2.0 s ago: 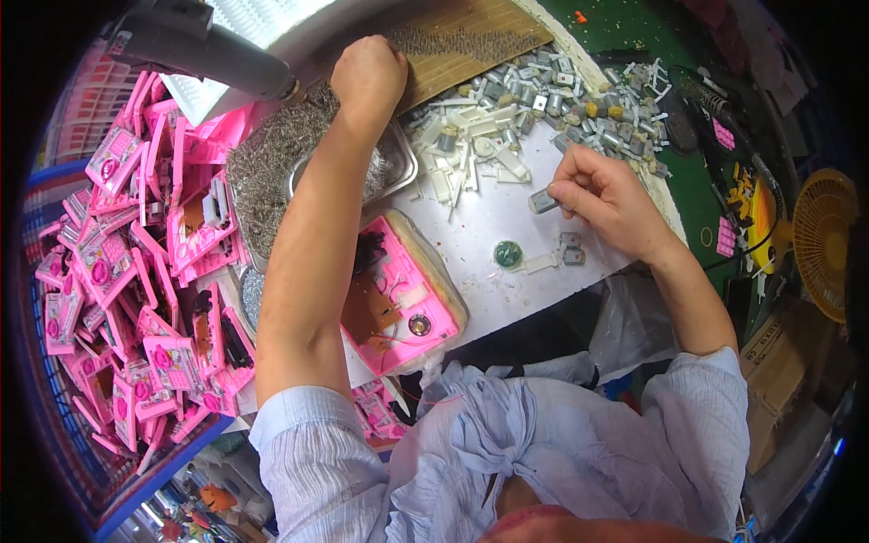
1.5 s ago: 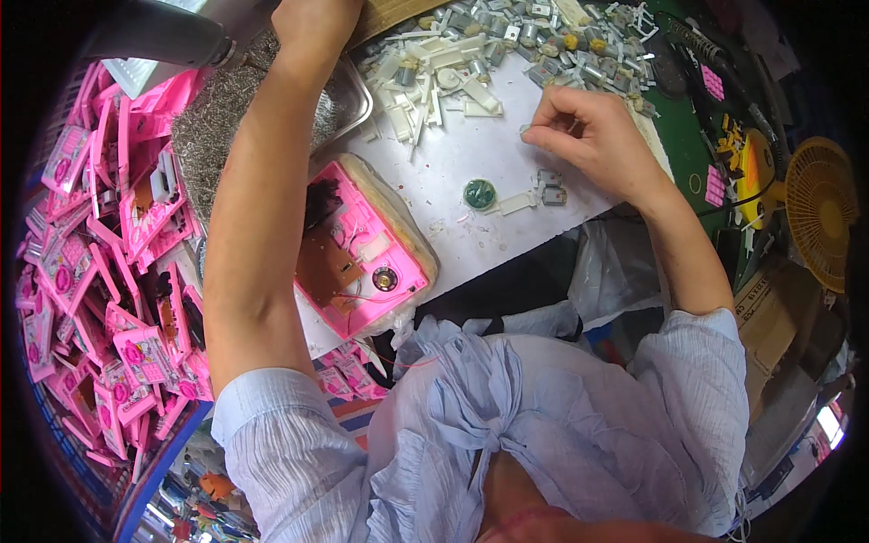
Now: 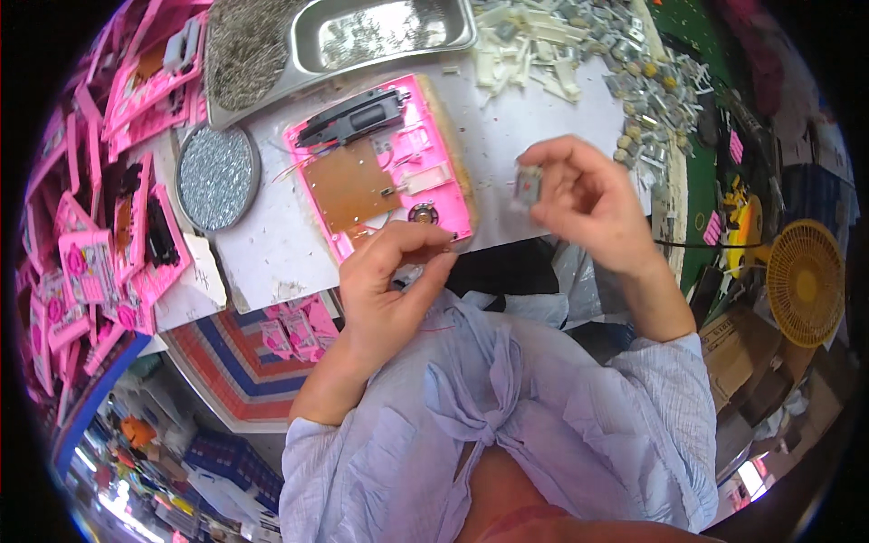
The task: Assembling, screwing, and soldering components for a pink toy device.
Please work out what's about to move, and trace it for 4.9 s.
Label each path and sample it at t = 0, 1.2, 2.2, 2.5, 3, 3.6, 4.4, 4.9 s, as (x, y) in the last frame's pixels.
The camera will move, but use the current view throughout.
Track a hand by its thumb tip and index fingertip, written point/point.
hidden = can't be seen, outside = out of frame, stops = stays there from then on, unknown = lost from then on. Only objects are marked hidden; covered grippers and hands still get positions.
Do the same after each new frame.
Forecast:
small grey motor: (527, 186) (440, 250) (423, 142) (421, 137) hidden hidden hidden hidden
left hand: (444, 259)/(437, 239) (430, 260)/(416, 249) (408, 228)/(408, 212) (340, 181)/(318, 156) (343, 203)/(334, 198) (332, 231)/(289, 206) (315, 157)/(302, 150) (402, 133)/(404, 118)
right hand: (527, 217)/(512, 164) (465, 264)/(445, 249) (441, 150)/(423, 122) (434, 147)/(424, 123) (395, 155)/(366, 140) (381, 152)/(380, 142) (405, 134)/(405, 121) (424, 129)/(427, 115)

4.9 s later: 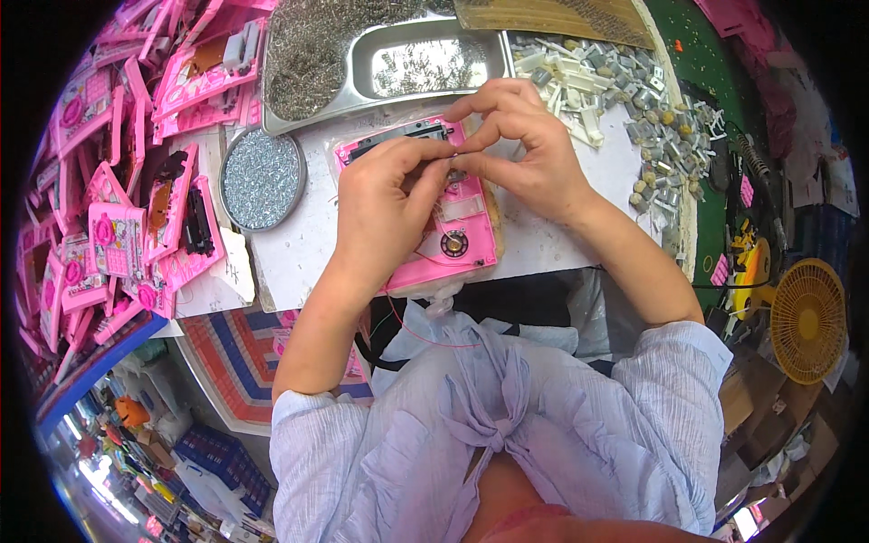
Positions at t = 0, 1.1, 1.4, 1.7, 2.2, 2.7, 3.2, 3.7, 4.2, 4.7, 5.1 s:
black soldering iron: hidden hidden (787, 232) (537, 182) (492, 153) (590, 216) (563, 236) (560, 237) (560, 242) (566, 240) (571, 236)
left hand: (444, 165)/(446, 151) (434, 172)/(435, 160) (435, 176)/(435, 166) (441, 174)/(439, 169) (441, 179)/(440, 172) stops
right hand: (464, 163)/(468, 151) (776, 212)/(769, 196) (788, 278)/(792, 256) (489, 197)/(501, 136) (460, 171)/(461, 115) (565, 214)/(578, 185) (547, 241)/(552, 219) (539, 242)/(547, 219) (540, 244)/(546, 224) (546, 241)/(553, 222) (555, 238)/(564, 216)

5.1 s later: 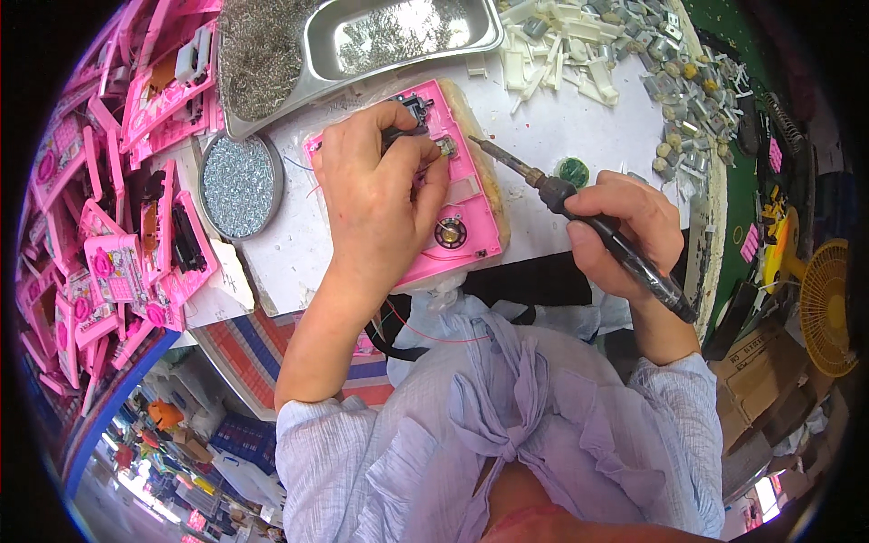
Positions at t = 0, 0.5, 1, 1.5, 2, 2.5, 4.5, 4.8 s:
black soldering iron: (587, 220) (585, 216) (569, 213) (549, 224) (562, 220) (558, 220) (580, 206) (581, 206)
right hand: (567, 221)/(576, 196) (563, 219)/(570, 197) (545, 216)/(549, 196) (536, 220)/(529, 213) (551, 219)/(548, 204) (546, 219)/(540, 207) (566, 209)/(561, 186) (567, 208)/(562, 184)

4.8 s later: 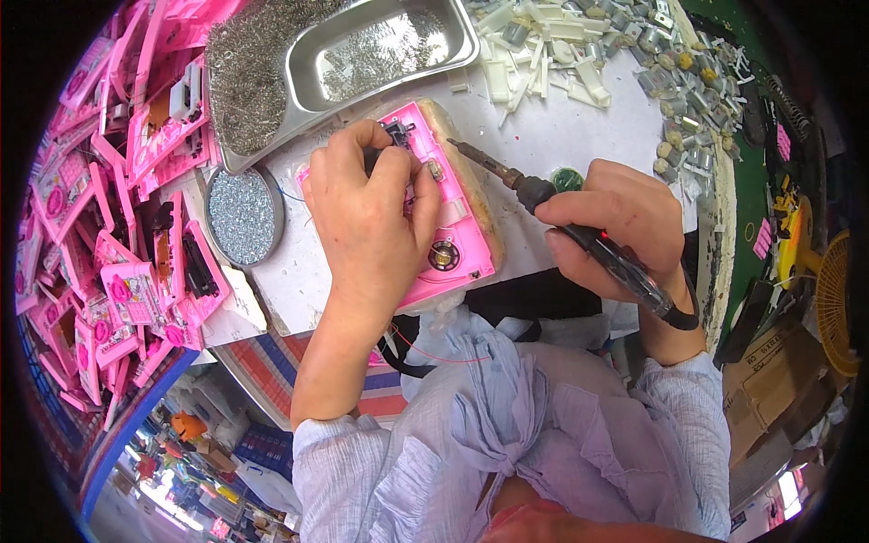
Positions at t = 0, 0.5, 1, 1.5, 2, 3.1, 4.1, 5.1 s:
black soldering iron: (570, 224) (575, 220) (565, 209) (529, 187) (383, 155) (462, 136) (405, 177) (462, 179)
left hand: (419, 176)/(407, 171) (393, 203)/(360, 162) (336, 224)/(322, 211) (338, 213)/(333, 202) (362, 194)/(357, 177) (361, 184)/(362, 177) (369, 196)/(371, 191) (376, 187)/(366, 190)
right hand: (558, 225)/(546, 204) (563, 222)/(554, 203) (545, 217)/(540, 186) (497, 212)/(478, 164) (368, 186)/(316, 129) (425, 168)/(389, 106) (400, 191)/(348, 155) (428, 199)/(410, 156)

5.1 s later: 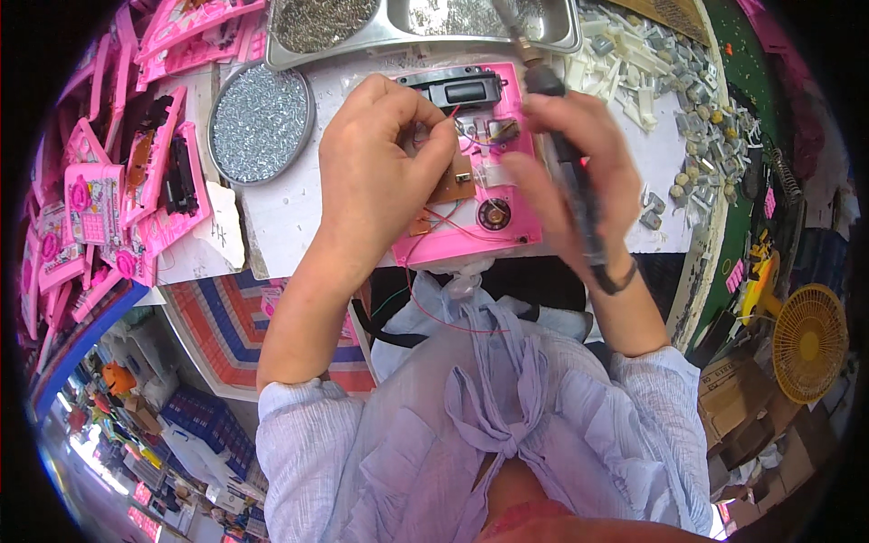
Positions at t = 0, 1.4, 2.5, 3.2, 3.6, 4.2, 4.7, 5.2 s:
black soldering iron: (561, 143) (563, 200) (571, 191) (584, 197) (593, 199) (634, 196) (633, 195) (650, 205)
left hand: (443, 127)/(430, 127) (428, 122)/(418, 122) (436, 125)/(425, 127) (436, 126)/(426, 126) (435, 125)/(424, 125) (478, 199)/(510, 176) (468, 210)/(487, 193) (480, 185)/(485, 176)
right hand: (508, 152)/(530, 103) (551, 195)/(538, 174) (548, 184)/(536, 158) (567, 195)/(560, 167) (571, 198)/(573, 167) (616, 204)/(626, 168) (612, 197)/(619, 161) (637, 216)/(642, 176)

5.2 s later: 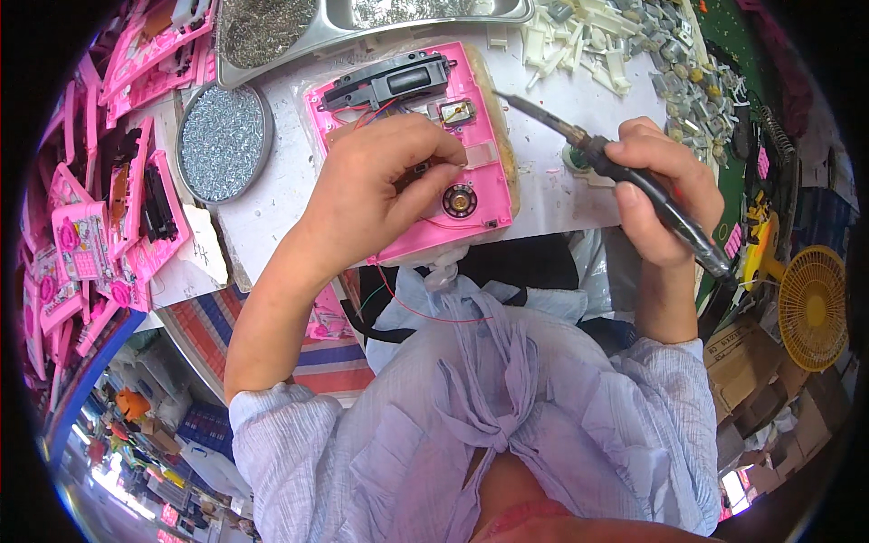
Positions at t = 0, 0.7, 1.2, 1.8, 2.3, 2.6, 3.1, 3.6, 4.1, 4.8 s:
black soldering iron: (625, 174) (597, 216) (597, 216) (622, 207) (604, 220) (603, 222) (605, 219) (643, 212) (701, 200) (789, 171)
left hand: (442, 172)/(445, 163) (442, 188)/(441, 175) (437, 190)/(444, 175) (441, 190)/(450, 176) (435, 200)/(458, 178) (438, 203)/(458, 180) (440, 203)/(458, 178) (439, 203)/(459, 180) (436, 217)/(451, 193) (390, 207)/(384, 171)
right hand: (613, 187)/(612, 143) (577, 224)/(558, 197) (577, 222)/(558, 195) (611, 216)/(599, 180) (588, 234)/(573, 202) (583, 235)/(568, 206) (570, 222)/(557, 191) (633, 222)/(619, 178) (694, 206)/(688, 162) (790, 175)/(784, 170)

